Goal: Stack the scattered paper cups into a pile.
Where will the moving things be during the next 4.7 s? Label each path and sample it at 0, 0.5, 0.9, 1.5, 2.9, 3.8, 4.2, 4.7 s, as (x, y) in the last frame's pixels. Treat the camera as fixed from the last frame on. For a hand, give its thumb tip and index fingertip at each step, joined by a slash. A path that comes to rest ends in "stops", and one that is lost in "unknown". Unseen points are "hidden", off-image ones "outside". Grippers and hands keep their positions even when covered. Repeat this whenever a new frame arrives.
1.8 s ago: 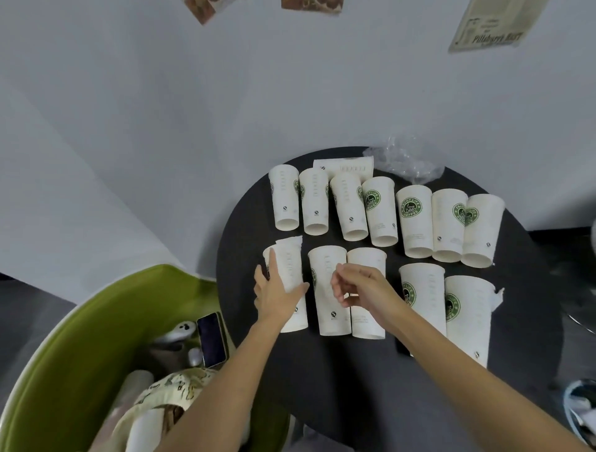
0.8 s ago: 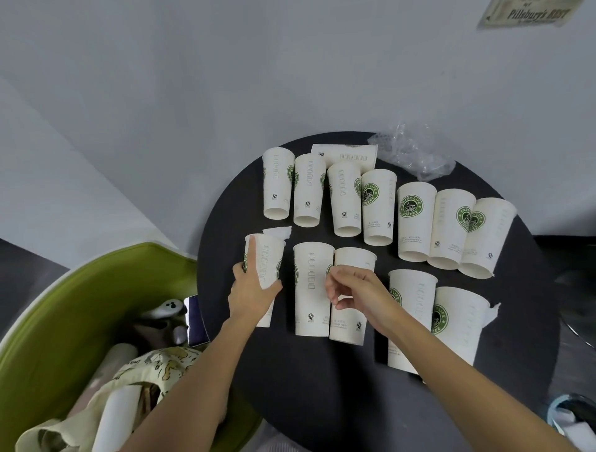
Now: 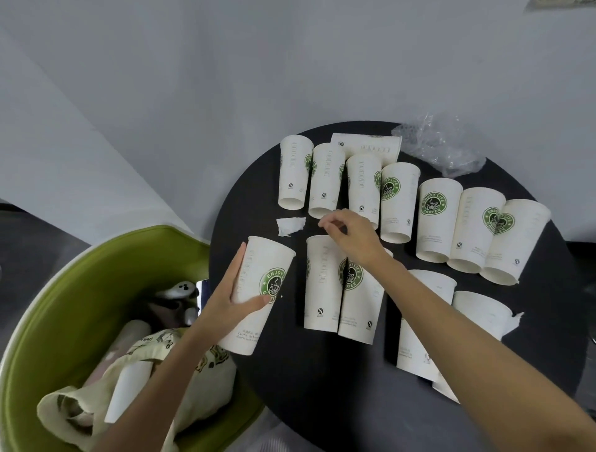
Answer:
white paper cup with green logo: (255, 294) (256, 289) (254, 286) (256, 277) (298, 309) (302, 305) (295, 302) (286, 302)
white paper cup with green logo: (324, 282) (324, 282) (316, 284) (360, 197) (321, 247) hidden hidden hidden
white paper cup with green logo: (363, 296) (363, 296) (363, 296) (363, 296) (363, 296) (363, 296) (363, 296) (370, 280)
left hand: (267, 300)/(247, 246) (268, 291)/(244, 242) (263, 292)/(242, 241) (264, 301)/(259, 232) (326, 309)/(315, 246) (312, 312)/(299, 254) (304, 310)/(293, 253) (296, 313)/(290, 253)
right hand: (326, 226)/(319, 228) (307, 244)/(303, 245) (308, 237)/(303, 241) (408, 161)/(400, 154) (328, 245)/(315, 248) (375, 228)/(369, 231) (360, 248)/(353, 247) (383, 234)/(378, 233)

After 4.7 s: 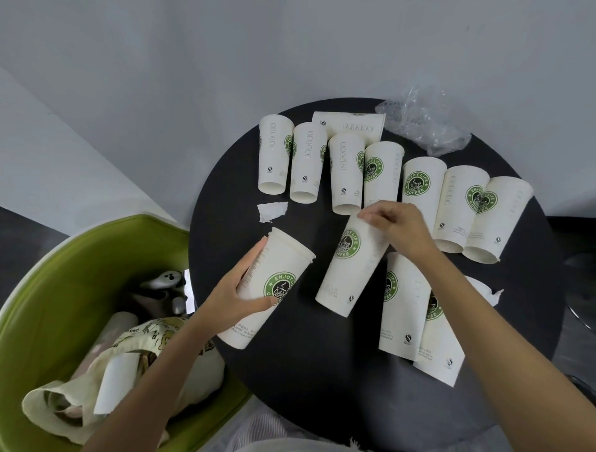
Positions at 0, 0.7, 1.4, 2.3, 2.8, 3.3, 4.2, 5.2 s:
white paper cup with green logo: (265, 290) (278, 308) (285, 310) (306, 309) (315, 309) (316, 305) (291, 310) (302, 316)
white paper cup with green logo: (353, 264) (348, 236) (328, 254) (341, 256) hidden hidden hidden hidden
white paper cup with green logo: (404, 306) (404, 306) (404, 306) (404, 306) (404, 306) (404, 306) (422, 257) (364, 270)
left hand: (276, 301)/(268, 240) (290, 320)/(287, 255) (296, 319)/(293, 257) (319, 326)/(318, 257) (326, 323)/(325, 258) (326, 317)/(323, 255) (303, 322)/(305, 260) (316, 332)/(323, 265)
right hand: (364, 217)/(359, 216) (378, 201)/(372, 195) (333, 242)/(323, 243) (349, 249)/(340, 247) (409, 237)/(401, 237) (400, 250)/(391, 252) (457, 208)/(445, 205) (366, 252)/(354, 249)

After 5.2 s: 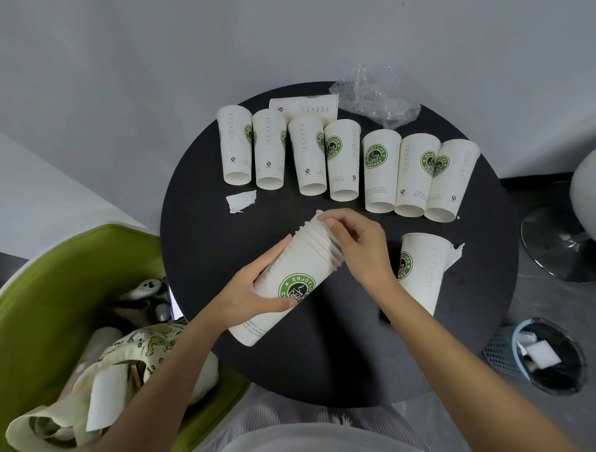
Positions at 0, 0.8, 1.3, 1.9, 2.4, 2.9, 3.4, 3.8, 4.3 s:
white paper cup with green logo: (278, 292) (288, 291) (302, 286) (317, 285) (319, 286) (298, 288) (290, 293) (296, 299) (296, 299)
white paper cup with green logo: (421, 274) (421, 274) (421, 274) (421, 274) (431, 274) (432, 243) (407, 210) (379, 225) (357, 229)
left hand: (294, 304)/(292, 240) (303, 303)/(302, 240) (316, 297)/(316, 237) (329, 298)/(331, 238) (330, 298)/(332, 238) (310, 299)/(313, 239) (303, 305)/(306, 243) (312, 305)/(308, 246) (312, 302)/(309, 247)
right hand: (330, 221)/(318, 219) (333, 229)/(322, 224) (400, 215)/(387, 218) (422, 228)/(416, 227) (414, 232)/(408, 233) (443, 201)/(433, 201) (441, 181)/(428, 175) (384, 199)/(373, 196) (356, 218)/(344, 217)

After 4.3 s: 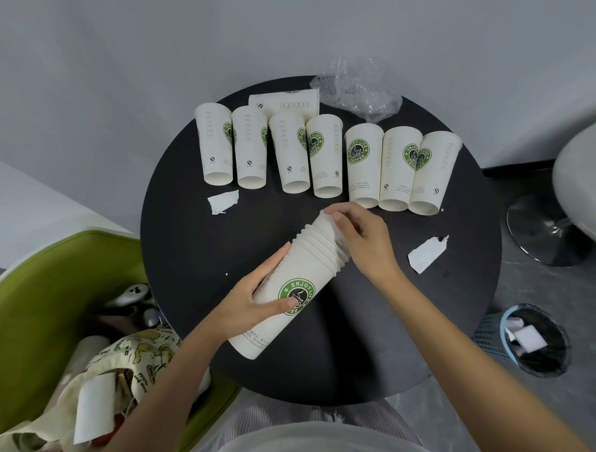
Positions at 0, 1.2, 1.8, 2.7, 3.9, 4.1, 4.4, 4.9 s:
white paper cup with green logo: (279, 301) (275, 284) (259, 254) (190, 205) (158, 195) (153, 199) (155, 203) (166, 205)
white paper cup with green logo: (329, 230) (312, 211) (287, 174) hidden hidden hidden hidden hidden
white paper cup with green logo: (215, 144) (215, 144) (215, 144) (215, 144) (215, 144) (210, 145) (217, 105) (220, 103)
left hand: (295, 303)/(291, 247) (293, 282)/(288, 230) (277, 252)/(269, 203) (203, 199)/(183, 160) (166, 188)/(147, 156) (162, 193)/(142, 160) (167, 200)/(146, 158) (179, 203)/(160, 162)
right hand: (337, 215)/(325, 215) (318, 210)/(303, 207) (300, 182)/(286, 182) (231, 111)/(221, 115) (202, 106)/(190, 110) (203, 98)/(192, 103) (229, 57)/(216, 59) (248, 59)/(232, 54)

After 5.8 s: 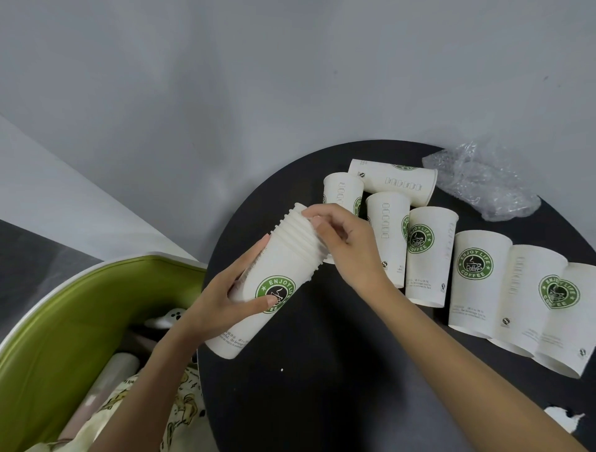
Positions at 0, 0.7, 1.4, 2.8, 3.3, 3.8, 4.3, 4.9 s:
white paper cup with green logo: (260, 297) (258, 305) (260, 283) (253, 303) (268, 323) (283, 341) (295, 345) (302, 320)
white paper cup with green logo: (342, 196) (342, 196) (342, 196) (382, 196) (373, 241) (373, 282) (384, 285) hidden
left hand: (275, 302)/(269, 240) (281, 306)/(275, 237) (283, 284)/(272, 219) (275, 309)/(273, 239) (295, 329)/(296, 255) (308, 345)/(313, 270) (322, 349)/(326, 273) (323, 319)/(322, 252)
right hand: (314, 219)/(301, 215) (305, 228)/(295, 224) (346, 164)/(340, 163) (425, 152)/(411, 148) (388, 208)/(375, 204) (366, 261)/(354, 259) (382, 270)/(365, 265) (403, 216)/(391, 214)

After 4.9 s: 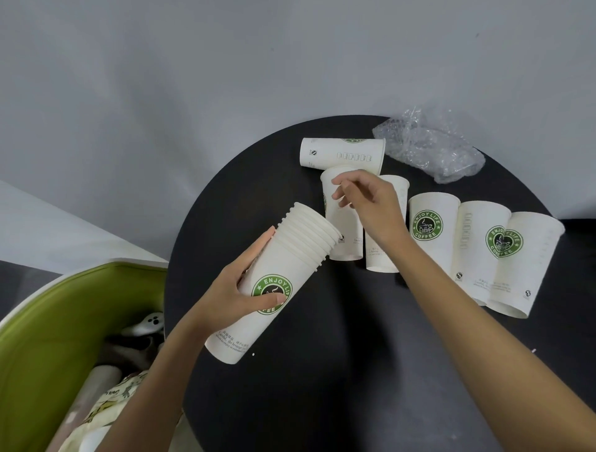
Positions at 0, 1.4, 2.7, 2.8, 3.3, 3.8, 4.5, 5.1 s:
white paper cup with green logo: (258, 301) (238, 290) (245, 334) (246, 336) (257, 337) (272, 324) (273, 304) (268, 292)
white paper cup with green logo: (343, 216) (334, 212) (322, 248) (322, 251) (332, 262) (343, 246) hidden hidden
left hand: (281, 298)/(271, 232) (260, 289)/(250, 224) (270, 334)/(267, 260) (271, 336)/(269, 261) (284, 337)/(284, 264) (297, 323)/(295, 253) (297, 301)/(291, 236) (291, 290)/(284, 226)
right hand: (348, 186)/(334, 185) (337, 164)/(325, 168) (335, 221)/(320, 220) (330, 231)/(315, 229) (337, 248)/(322, 241) (349, 233)/(333, 229) (385, 184)/(375, 186) (361, 178)/(356, 181)

